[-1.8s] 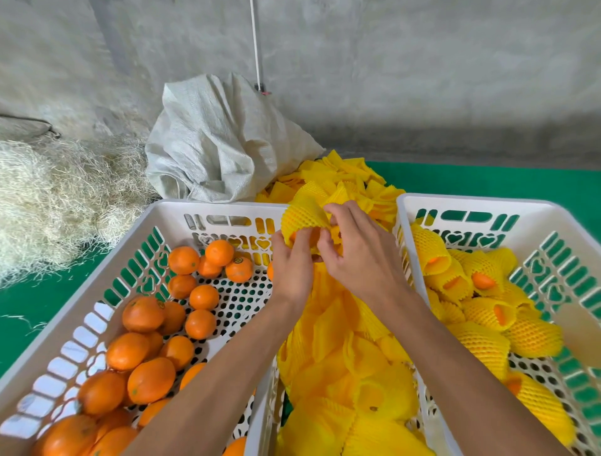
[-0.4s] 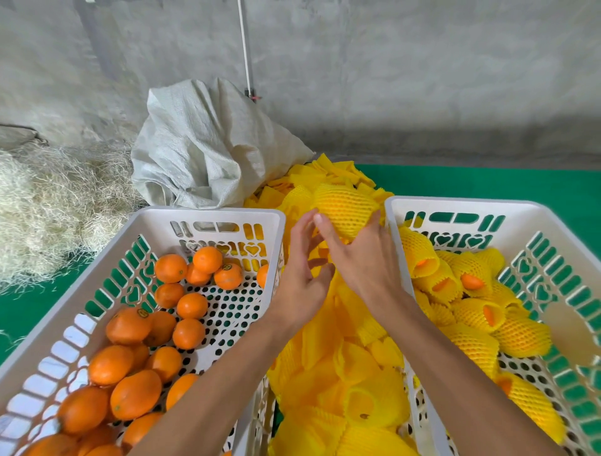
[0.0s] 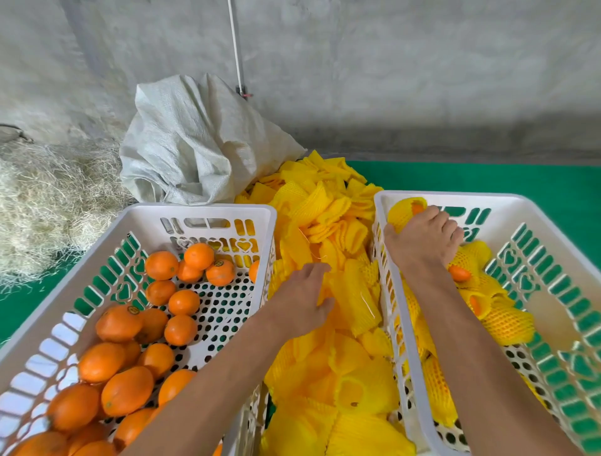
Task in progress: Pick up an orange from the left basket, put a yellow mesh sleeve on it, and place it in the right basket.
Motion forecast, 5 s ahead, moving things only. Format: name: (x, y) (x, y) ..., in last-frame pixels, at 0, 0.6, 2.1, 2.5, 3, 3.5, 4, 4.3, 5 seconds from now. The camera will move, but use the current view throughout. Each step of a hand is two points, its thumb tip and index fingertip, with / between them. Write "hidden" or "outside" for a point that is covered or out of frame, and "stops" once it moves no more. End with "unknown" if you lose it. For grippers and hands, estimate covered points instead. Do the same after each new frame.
orange: (180, 330) (180, 330) (283, 236) (275, 243) (260, 239) (258, 237) (261, 232) (308, 236) (315, 246)
yellow mesh sleeve: hidden hidden (313, 221) (290, 217) (286, 217) (289, 226) (311, 219) (311, 214) (305, 222)
left hand: (333, 295)/(329, 262) (322, 276)/(317, 275) (299, 233)/(286, 225) (293, 229)/(289, 219) (284, 221)/(277, 208) (280, 219)/(272, 216) (276, 232)/(262, 211) (324, 244)/(312, 225) (324, 243)/(320, 228)
right hand: (391, 223)/(436, 208) (342, 283)/(335, 274) (321, 209)/(322, 205) (300, 214)/(300, 201) (297, 229)/(296, 207) (313, 229)/(291, 221) (311, 234)/(320, 209) (306, 257)/(324, 211) (301, 261)/(311, 217)

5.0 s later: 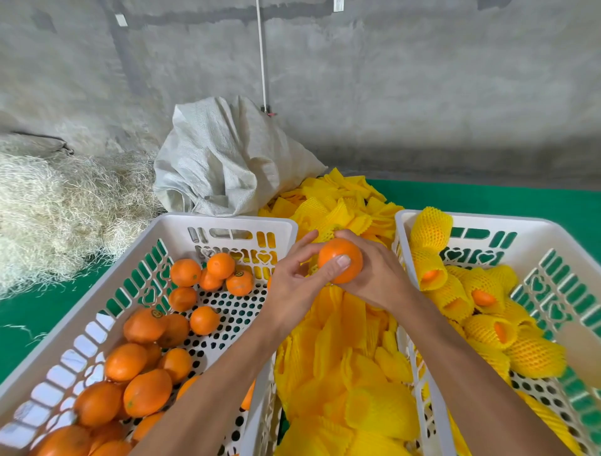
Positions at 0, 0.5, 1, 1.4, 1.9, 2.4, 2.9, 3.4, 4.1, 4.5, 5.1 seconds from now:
orange: (340, 260) (327, 253) (307, 253) (319, 251) (298, 249) (302, 248) (301, 242) (306, 234) (422, 228) (513, 269) (513, 269)
yellow mesh sleeve: (327, 237) (318, 233) (319, 238) (321, 232) (302, 237) (303, 237) (303, 237) (306, 232) (422, 225) (513, 269) (513, 269)
yellow mesh sleeve: hidden hidden hidden hidden hidden hidden hidden hidden hidden (342, 296) (318, 249)
left hand: (346, 258)/(342, 244) (334, 244)/(327, 245) (333, 247)/(293, 231) (335, 258)/(322, 241) (308, 240)/(285, 228) (316, 247)/(292, 232) (308, 234)/(291, 241) (315, 253)/(292, 223) (329, 372)/(336, 339) (343, 275)/(331, 267) (315, 250)/(308, 250)
right hand: (322, 275)/(332, 232) (327, 261)/(323, 233) (333, 227)/(332, 223) (334, 227)/(333, 224) (323, 243)/(327, 233) (326, 237)/(333, 242) (315, 252)/(322, 229) (316, 238)/(329, 225) (405, 239)/(446, 219) (348, 236)/(354, 249) (327, 237)/(328, 243)

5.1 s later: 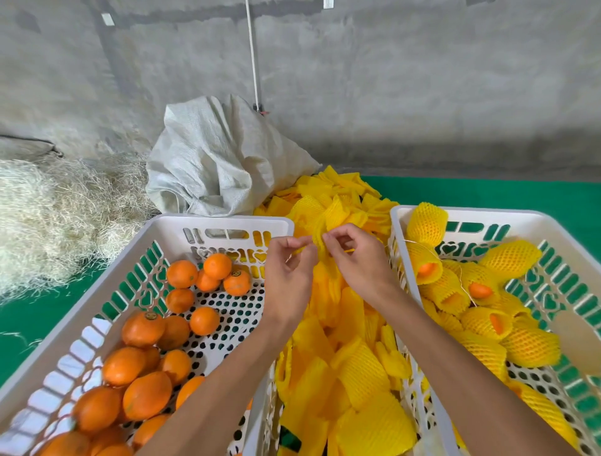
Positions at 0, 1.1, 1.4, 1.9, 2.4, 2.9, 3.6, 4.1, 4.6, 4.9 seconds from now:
orange: (249, 393) (249, 393) (249, 393) (249, 393) (249, 393) (244, 396) (270, 231) (293, 236) stops
yellow mesh sleeve: (315, 246) (312, 237) (313, 244) (322, 261) (308, 245) (306, 273) (315, 255) (321, 227) (315, 234) (317, 234)
left hand: (312, 247)/(305, 248) (298, 243)/(298, 239) (289, 249)/(300, 239) (304, 236)/(323, 242) (261, 244)/(264, 247) (257, 375)/(248, 373) (296, 241)/(275, 202) (311, 253)/(285, 211) (309, 253)/(287, 222) (310, 252)/(294, 220)
right hand: (323, 235)/(325, 240) (323, 233)/(318, 235) (329, 234)/(320, 230) (322, 223)/(312, 234) (326, 229)/(315, 227) (308, 260)/(313, 264) (323, 241)/(325, 247) (331, 228)/(329, 229) (313, 241)/(319, 219) (312, 240)/(326, 211)

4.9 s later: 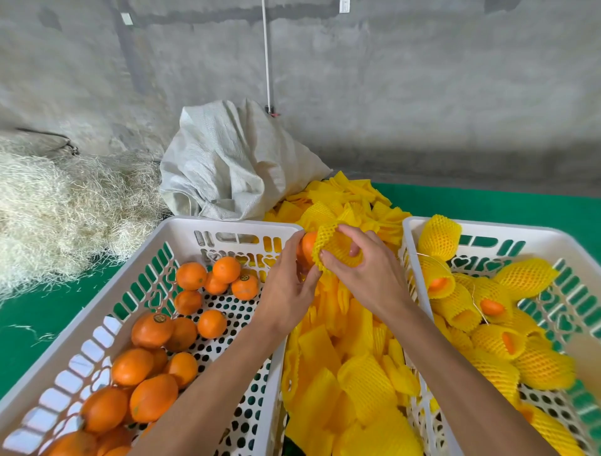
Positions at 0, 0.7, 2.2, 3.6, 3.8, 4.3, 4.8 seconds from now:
orange: (310, 248) (322, 241) (320, 259) (451, 226) (569, 424) stops
yellow mesh sleeve: (330, 244) (339, 250) (318, 252) (451, 224) (573, 428) stops
left hand: (322, 263)/(306, 230) (315, 244)/(314, 224) (292, 241)/(306, 239) (337, 261)/(341, 250) (337, 258)/(340, 250) (336, 265)/(343, 258) (258, 287)/(251, 272)
right hand: (324, 251)/(339, 222) (332, 245)/(338, 235) (339, 239)/(328, 246) (434, 237)/(464, 203) (407, 241)/(412, 217) (356, 320)/(357, 310) (356, 334)/(347, 323)

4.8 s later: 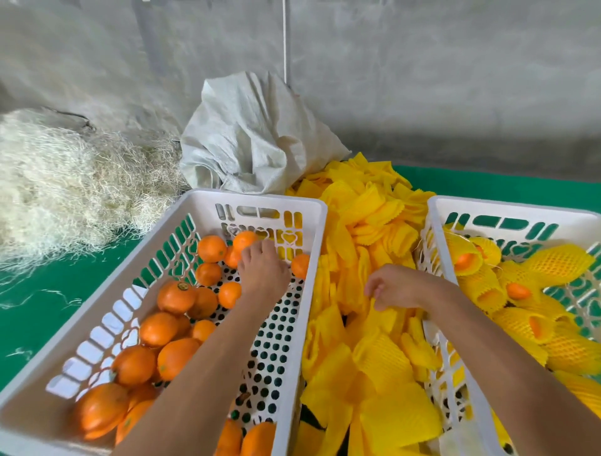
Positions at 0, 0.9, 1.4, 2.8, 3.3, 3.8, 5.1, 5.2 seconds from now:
orange: (230, 294) (348, 213) (348, 232) hidden (346, 226) (355, 236) (320, 218) (324, 216)
yellow mesh sleeve: (377, 315) (365, 223) (358, 209) (359, 230) (369, 225) (356, 217) (322, 212) (323, 213)
left hand: (279, 260)/(271, 246) (350, 219)/(342, 192) (343, 228)/(344, 206) unknown
right hand: (376, 309)/(367, 299) (399, 205)/(399, 197) (368, 210)/(364, 201) (384, 197)/(368, 208) (400, 205)/(385, 234) (373, 204)/(368, 225) (350, 230)/(351, 212) (353, 222)/(357, 204)

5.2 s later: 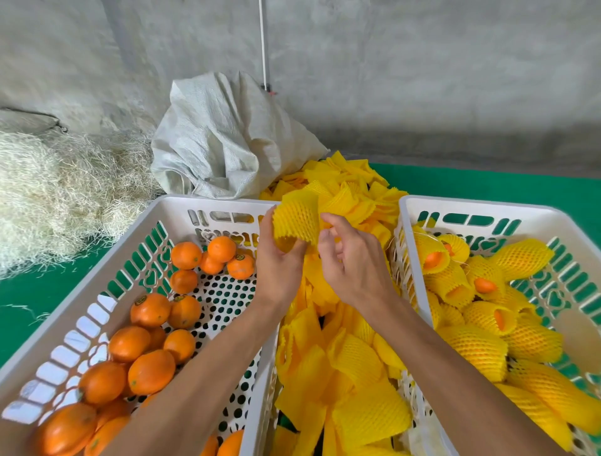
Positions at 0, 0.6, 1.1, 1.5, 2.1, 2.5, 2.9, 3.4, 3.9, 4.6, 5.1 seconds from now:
orange: (296, 220) (438, 205) (560, 350) stops
yellow mesh sleeve: (297, 216) (439, 203) (560, 349) stops
orange: hidden hidden hidden hidden (189, 405) (195, 405) (220, 352) (231, 387) (212, 426) outside outside
yellow mesh sleeve: hidden hidden hidden hidden (298, 302) (284, 327) (294, 357) (298, 360) (275, 398) (356, 440) outside
left hand: (305, 238)/(281, 209) (344, 261)/(328, 217) (327, 246)/(328, 228) (326, 244)/(332, 231) (236, 356)/(218, 358) (218, 376)/(209, 359) (215, 306)/(237, 295) (266, 356)/(262, 332) (230, 376)/(244, 359) (339, 429)/(333, 417) outside
right hand: (318, 229)/(324, 209) (425, 219)/(466, 200) (364, 236)/(368, 227) (324, 296)/(327, 266) (281, 299)/(290, 284) (272, 336)/(278, 313) (293, 339)/(285, 340) (337, 357)/(317, 351) (293, 401)/(275, 398) (400, 432)/(377, 434) (477, 429)/(443, 419)

